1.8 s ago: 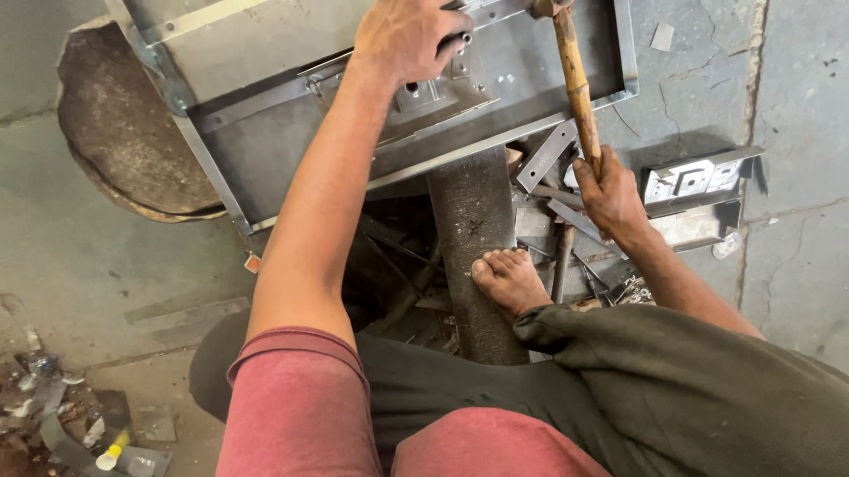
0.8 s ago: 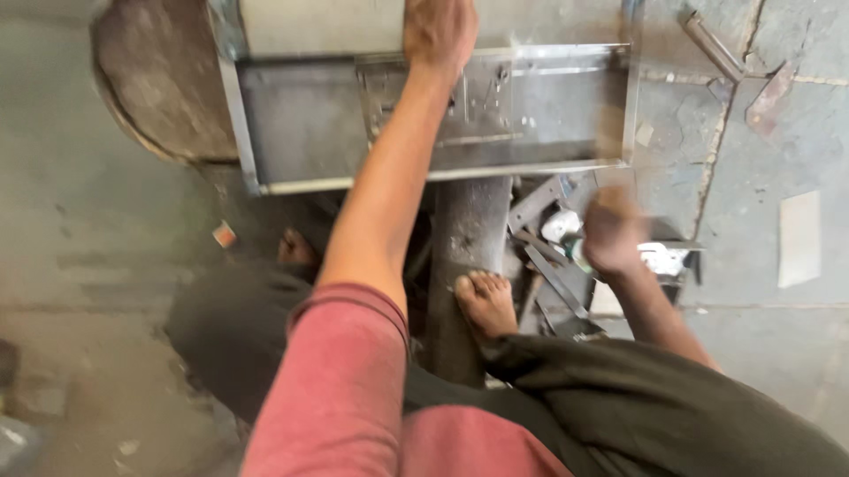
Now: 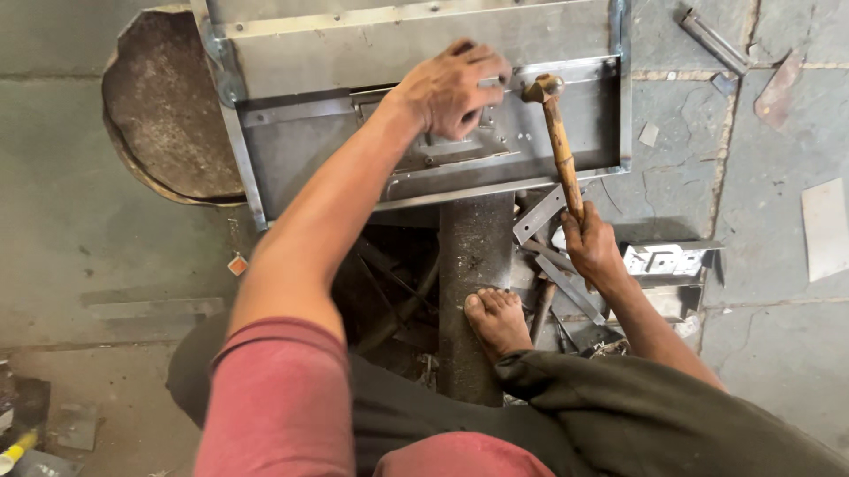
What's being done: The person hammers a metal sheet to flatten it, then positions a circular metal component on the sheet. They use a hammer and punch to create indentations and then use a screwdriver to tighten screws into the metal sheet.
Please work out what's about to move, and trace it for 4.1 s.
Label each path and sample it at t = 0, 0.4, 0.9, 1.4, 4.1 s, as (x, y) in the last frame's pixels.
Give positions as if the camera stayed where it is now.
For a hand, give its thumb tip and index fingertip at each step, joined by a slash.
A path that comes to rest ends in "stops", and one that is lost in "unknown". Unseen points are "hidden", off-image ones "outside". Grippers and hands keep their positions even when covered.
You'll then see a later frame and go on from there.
wooden-handled hammer: (562, 156) (566, 157) (565, 158) (632, 137) (611, 220)
short dark rivet punch: (471, 117) (429, 157) hidden hidden (478, 71)
left hand: (473, 111)/(488, 110) (423, 149)/(442, 165) (479, 28)/(467, 18) (468, 39)/(458, 45) (488, 98)/(498, 82)
right hand: (566, 214)/(575, 215) (568, 213)/(577, 211) (566, 211)/(575, 216) (616, 201)/(613, 200) (585, 255)/(588, 252)

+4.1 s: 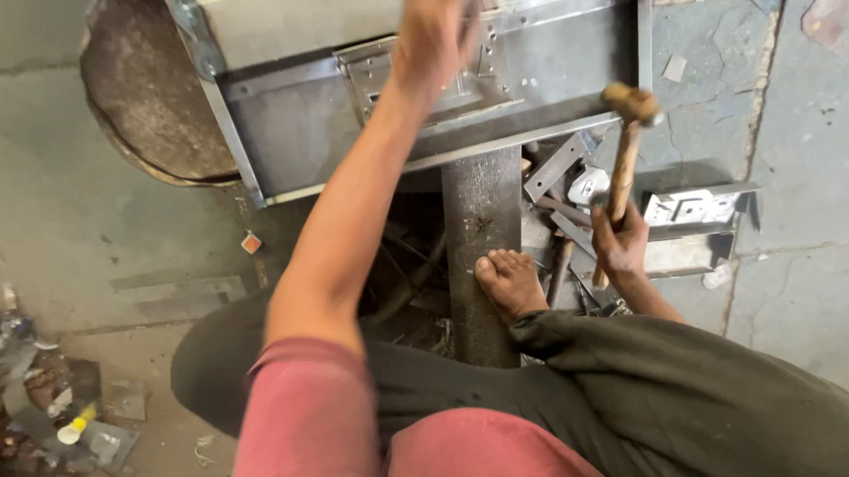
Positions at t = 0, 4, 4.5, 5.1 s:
wooden-handled hammer: (624, 170) (531, 16) (489, 32) outside
sheet metal door panel: (411, 40) hidden hidden outside
right hand: (596, 209)/(600, 205) (533, 76)/(552, 72) (492, 75)/(510, 75) (385, 27)/(404, 35)

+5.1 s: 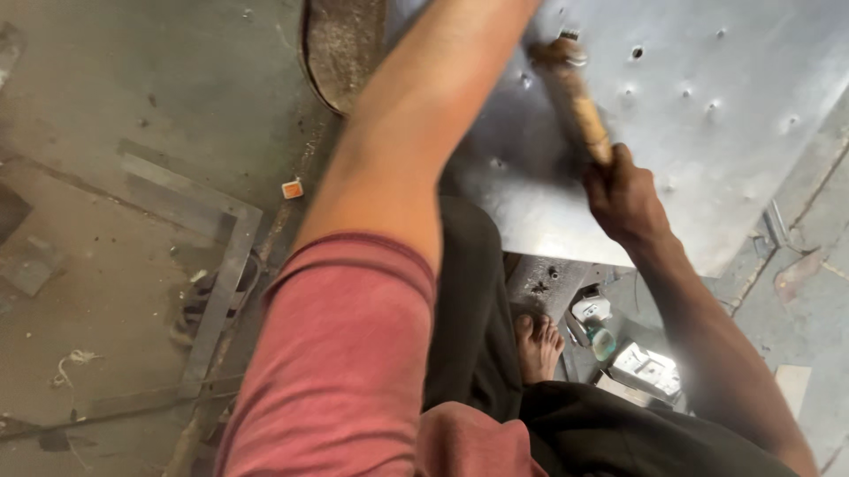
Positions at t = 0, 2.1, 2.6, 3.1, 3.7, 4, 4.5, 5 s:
wooden-handled hammer: (589, 122) (673, 269) (734, 261) (725, 252) (726, 253) (724, 235) (716, 243) (702, 218)
sheet metal door panel: (624, 113) hidden (595, 126) (585, 118) (592, 125) (590, 116) (584, 117) (572, 93)
round rusty metal drum: (345, 46) (345, 46) (345, 46) (345, 46) (332, 8) (349, 6) (377, 5) outside
right hand: (611, 165)/(614, 176) (643, 286)/(647, 286) (693, 267)/(698, 270) (685, 266)/(691, 270) (685, 261)/(691, 268) (687, 249)/(693, 257) (677, 254)/(685, 259) (663, 232)/(671, 238)

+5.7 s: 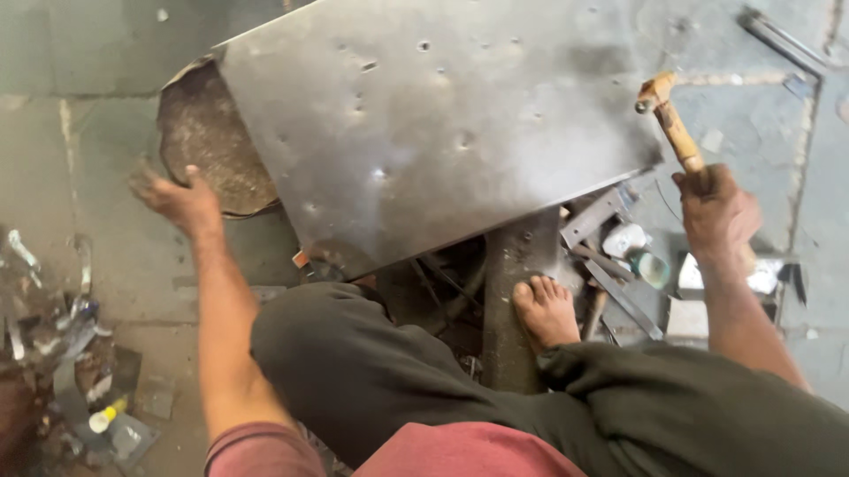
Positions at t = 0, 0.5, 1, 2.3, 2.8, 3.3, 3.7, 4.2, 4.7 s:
wooden-handled hammer: (685, 148) (579, 307) (583, 327) (628, 304) stops
heart-shaped chrome lock plate: hidden hidden hidden (604, 340) (579, 181) (482, 124) (452, 130) (440, 131) (440, 129)
long steel punch: hidden hidden hidden hidden hidden hidden (628, 278) (624, 252) (632, 252)
right hand: (677, 176)/(698, 179) (571, 317)/(580, 312) (562, 337)/(570, 326) (599, 355)/(595, 366) (581, 310)/(591, 303) (596, 328)/(598, 320) (630, 271)/(634, 266) (621, 254)/(629, 243) (636, 251)/(640, 244)

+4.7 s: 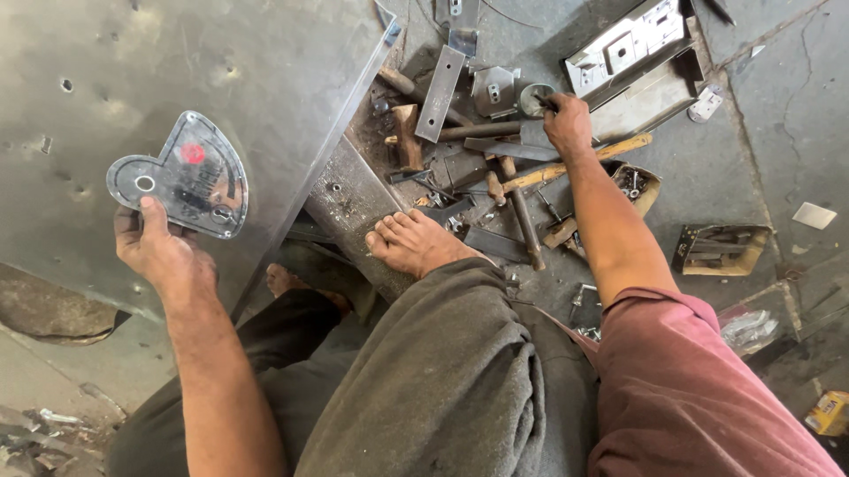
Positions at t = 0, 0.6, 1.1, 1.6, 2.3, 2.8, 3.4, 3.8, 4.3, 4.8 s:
heart-shaped chrome lock plate: (186, 179) (192, 178) (187, 179) (183, 187) (141, 131) (86, 141) (112, 99) (116, 98) (119, 106) (125, 113)
long steel punch: (548, 105) (539, 107) (557, 91) (594, 84) (274, 141) (237, 45) outside outside hidden hidden
left hand: (146, 197)/(135, 187) (155, 199)/(143, 189) (148, 198)/(135, 188) (136, 195)/(121, 183) (96, 104)/(76, 94) (103, 190)/(37, 151) (96, 151)/(23, 118) (94, 148)/(33, 115) (93, 148)/(38, 119) (97, 148)/(43, 118)
right hand: (545, 106)/(545, 94) (546, 107)/(534, 104) (550, 93)/(555, 85) (585, 76)/(594, 66) (243, 154)/(222, 157) (204, 105)/(169, 77) (187, 137)/(172, 94) (187, 139)/(172, 94) (182, 147)/(177, 103) (191, 147)/(185, 108)

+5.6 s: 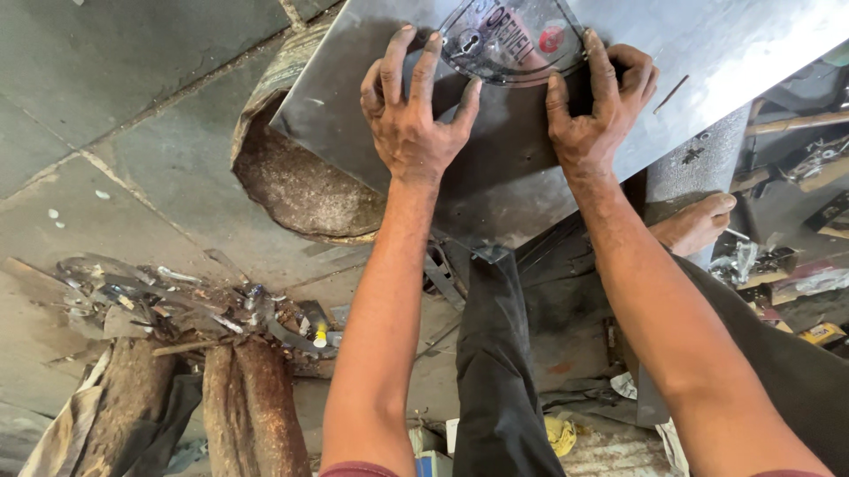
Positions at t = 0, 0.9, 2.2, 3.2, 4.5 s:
heart-shaped chrome lock plate: (513, 34) (516, 38) (522, 45) (515, 43) (503, 55)

